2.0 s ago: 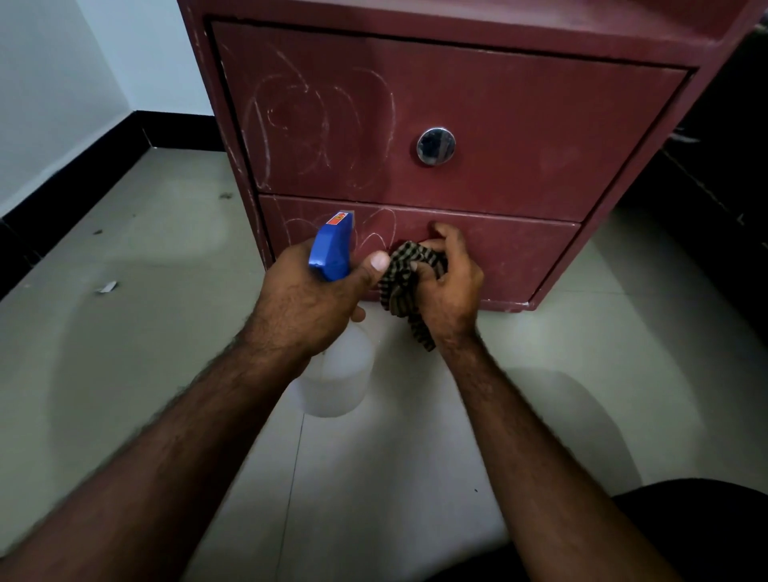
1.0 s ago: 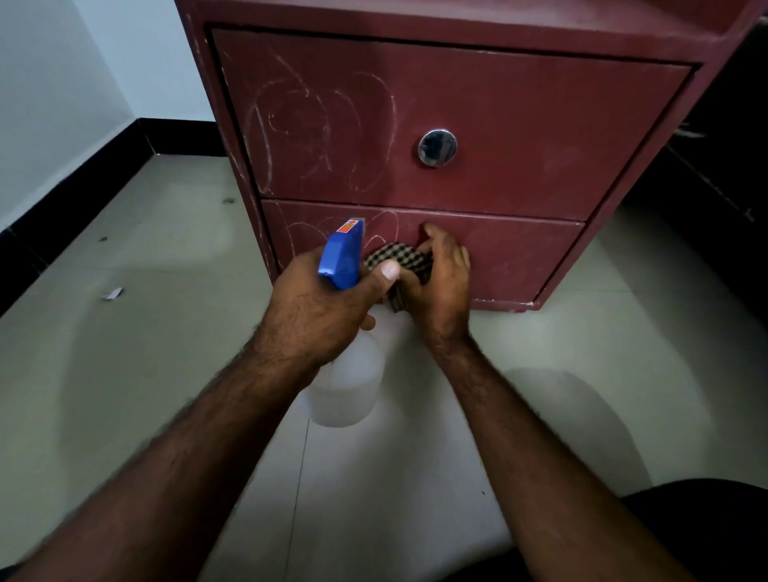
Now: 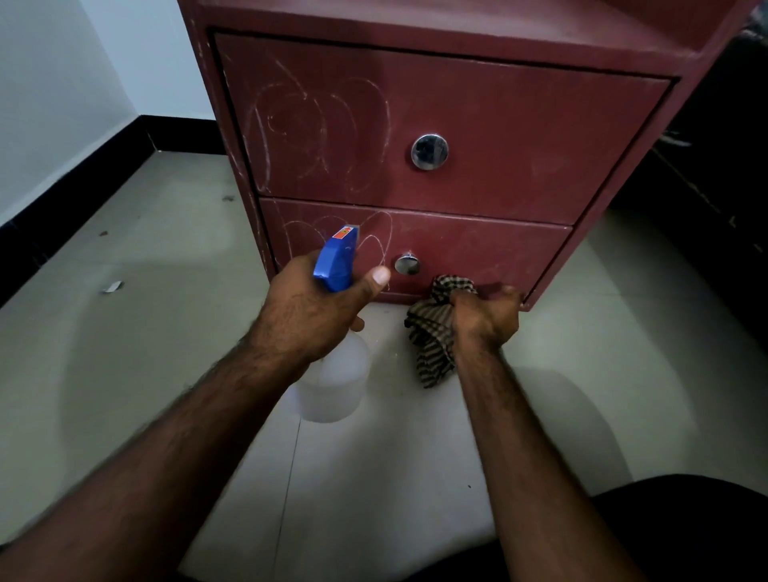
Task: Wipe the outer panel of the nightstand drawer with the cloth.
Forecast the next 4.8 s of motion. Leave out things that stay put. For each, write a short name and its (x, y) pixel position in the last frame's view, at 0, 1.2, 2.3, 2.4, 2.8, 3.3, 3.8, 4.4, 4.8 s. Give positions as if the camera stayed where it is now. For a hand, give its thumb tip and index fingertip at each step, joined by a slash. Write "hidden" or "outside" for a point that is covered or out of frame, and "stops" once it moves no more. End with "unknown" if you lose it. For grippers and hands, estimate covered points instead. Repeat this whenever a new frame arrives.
translucent spray bottle with blue trigger head: (332, 355) (338, 356) (337, 356) (338, 357) (338, 358) (331, 357) (323, 357) (318, 366) (306, 378)
brown and black checkered cloth: (433, 326) (414, 300) (428, 312) (427, 311) (426, 305) (406, 326) (379, 325) (376, 329) (385, 319)
left hand: (386, 262)/(358, 276) (390, 268)/(362, 285) (389, 264)/(361, 281) (390, 266)/(362, 281) (391, 267)/(365, 280) (385, 264)/(357, 281) (376, 260)/(351, 272) (374, 274)/(345, 286) (369, 303)/(332, 309)
right hand: (455, 289)/(486, 285) (422, 276)/(455, 292) (425, 293)/(454, 294) (424, 290)/(457, 291) (436, 289)/(471, 292) (403, 302)/(427, 300) (371, 297)/(387, 295) (369, 298)/(378, 297) (383, 291)/(393, 293)

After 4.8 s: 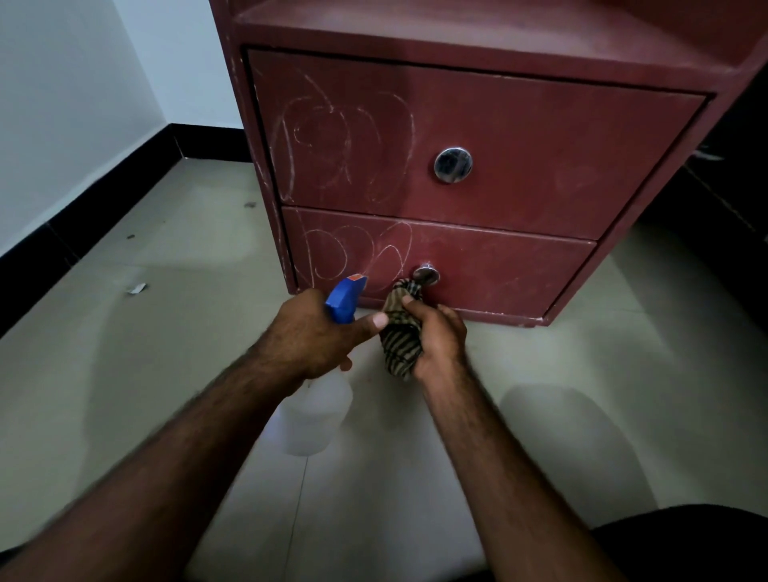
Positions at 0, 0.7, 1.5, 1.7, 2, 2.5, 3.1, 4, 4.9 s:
brown and black checkered cloth: (401, 329) (408, 330) (395, 329) (391, 323) (388, 321) (389, 309) (391, 310) (393, 292) (406, 275)
left hand: (387, 313)/(349, 318) (391, 292)/(366, 299) (389, 288)/(362, 305) (390, 289)/(361, 305) (389, 287)/(361, 304) (387, 287)/(358, 303) (388, 287)/(357, 303) (389, 286)/(358, 304) (388, 290)/(362, 295)
right hand: (400, 301)/(409, 303) (409, 311)/(398, 304) (395, 296)/(437, 288) (394, 297)/(418, 285) (394, 298)/(397, 297) (400, 288)/(397, 287) (400, 292)/(400, 288) (409, 278)/(412, 273) (426, 255)/(429, 253)

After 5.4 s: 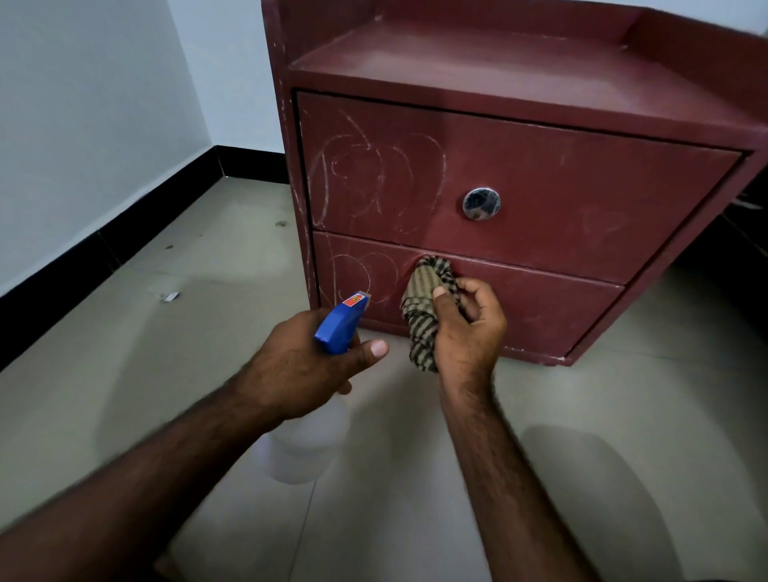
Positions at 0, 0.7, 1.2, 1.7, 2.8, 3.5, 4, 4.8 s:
translucent spray bottle with blue trigger head: (311, 420) (305, 398) (302, 398) (302, 398) (296, 395) (294, 392) (284, 395) (287, 396)
brown and black checkered cloth: (424, 308) (408, 312) (402, 305) (399, 309) (392, 351) (376, 340) (377, 350) (374, 328)
left hand: (390, 338)/(358, 345) (382, 309)/(350, 321) (378, 309)/(347, 320) (377, 311)/(346, 324) (373, 312)/(345, 320) (368, 308)/(341, 316) (361, 316)/(331, 320) (363, 323)/(333, 322)
right hand: (439, 290)/(446, 287) (424, 285)/(432, 282) (415, 285)/(425, 279) (411, 294)/(420, 289) (398, 335)/(407, 330) (384, 326)/(400, 314) (380, 330)/(399, 321) (373, 325)/(399, 304)

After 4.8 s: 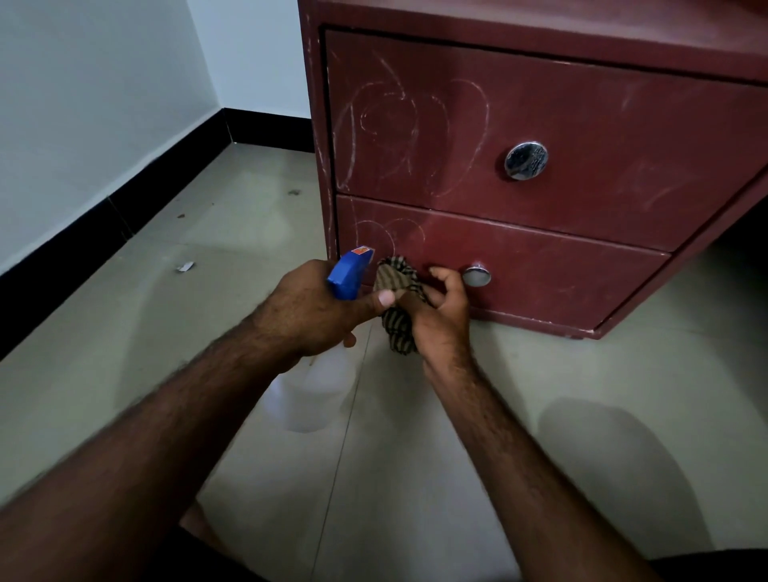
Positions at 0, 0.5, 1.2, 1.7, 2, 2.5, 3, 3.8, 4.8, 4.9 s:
translucent spray bottle with blue trigger head: (316, 364) (317, 363) (318, 362) (317, 363) (317, 363) (318, 364) (318, 366) (296, 353) (245, 353) (239, 360)
brown and black checkered cloth: (398, 296) (403, 290) (412, 284) (413, 278) (413, 288) (410, 279) (404, 269) (390, 258) (389, 294) (387, 295)
left hand: (395, 289)/(360, 289) (397, 289)/(364, 288) (395, 286)/(362, 292) (395, 286)/(362, 292) (395, 286)/(360, 292) (396, 287)/(362, 291) (399, 287)/(364, 297) (386, 263)/(352, 279) (330, 284)/(305, 292) (320, 290)/(296, 300)
right hand: (398, 294)/(425, 272) (410, 294)/(433, 271) (423, 282)/(443, 260) (425, 273)/(445, 253) (420, 282)/(441, 262) (419, 274)/(442, 254) (415, 268)/(439, 245) (403, 257)/(422, 239) (394, 285)/(415, 268) (392, 283)/(414, 266)

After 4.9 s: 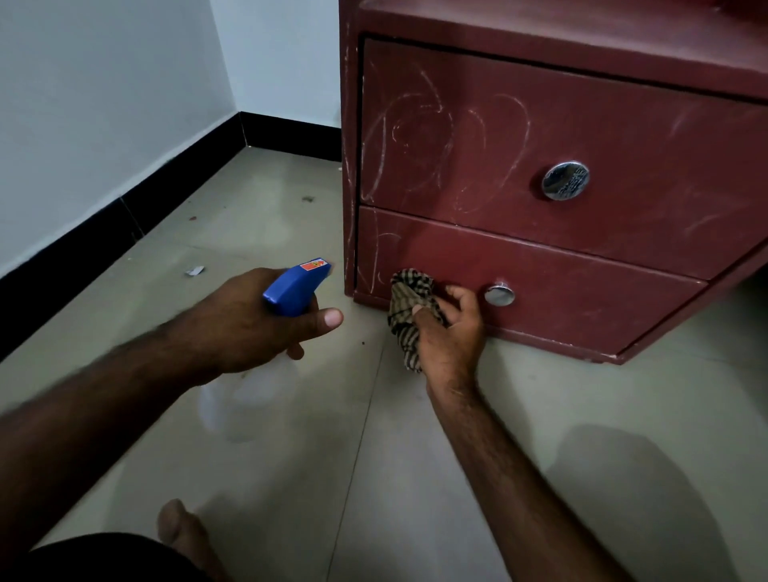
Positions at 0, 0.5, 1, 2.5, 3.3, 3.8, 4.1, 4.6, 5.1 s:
translucent spray bottle with blue trigger head: (256, 379) (249, 395) (252, 388) (251, 380) (250, 379) (245, 379) stops
brown and black checkered cloth: (407, 312) (410, 323) (407, 333) (370, 311) (358, 318) (353, 323) (345, 309) stops
left hand: (345, 308)/(317, 316) (341, 338)/(306, 343) (337, 326)/(310, 328) (334, 318)/(306, 322) (332, 316)/(304, 322) (327, 314)/(300, 320) (324, 314)/(296, 317) stops
right hand: (413, 300)/(436, 283) (418, 317)/(440, 301) (416, 320)/(435, 305) (379, 302)/(394, 291) (365, 311)/(380, 299) (358, 316)/(372, 303) (355, 304)/(371, 292) stops

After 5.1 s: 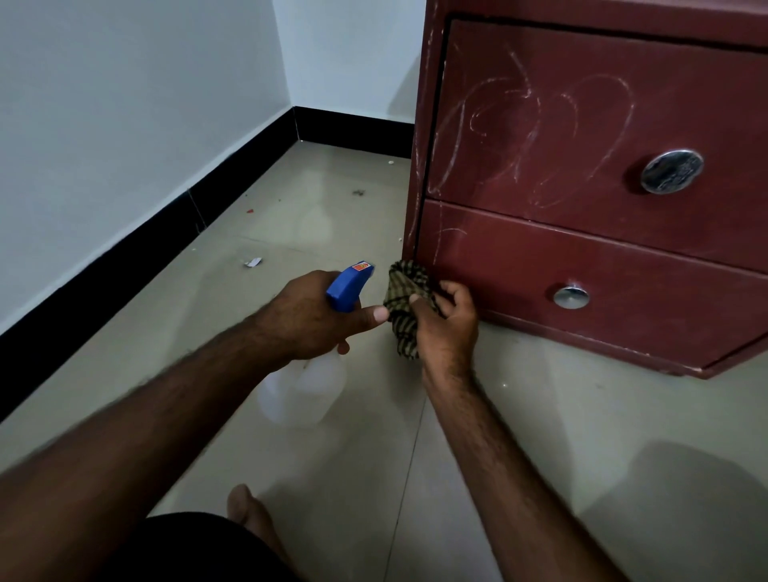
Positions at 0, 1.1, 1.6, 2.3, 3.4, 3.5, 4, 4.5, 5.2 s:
translucent spray bottle with blue trigger head: (307, 368) (307, 367) (308, 366) (308, 367) (320, 362) (317, 365) (349, 269) (366, 261) (363, 247)
brown and black checkered cloth: (404, 304) (423, 303) (426, 284) (428, 289) (450, 273) (451, 287) (443, 298) (444, 296) (446, 256)
left hand: (389, 306)/(357, 309) (387, 302)/(357, 305) (388, 302)/(358, 304) (387, 303)/(357, 306) (404, 295)/(370, 296) (405, 299)/(369, 297) (407, 272)/(370, 267) (433, 263)/(392, 265) (419, 250)/(374, 248)
right hand: (413, 296)/(432, 283) (430, 289)/(457, 270) (437, 279)/(473, 255) (439, 279)/(454, 275) (465, 267)/(482, 265) (466, 276)/(484, 273) (457, 287)/(473, 281) (445, 291)/(483, 280) (448, 254)/(490, 230)

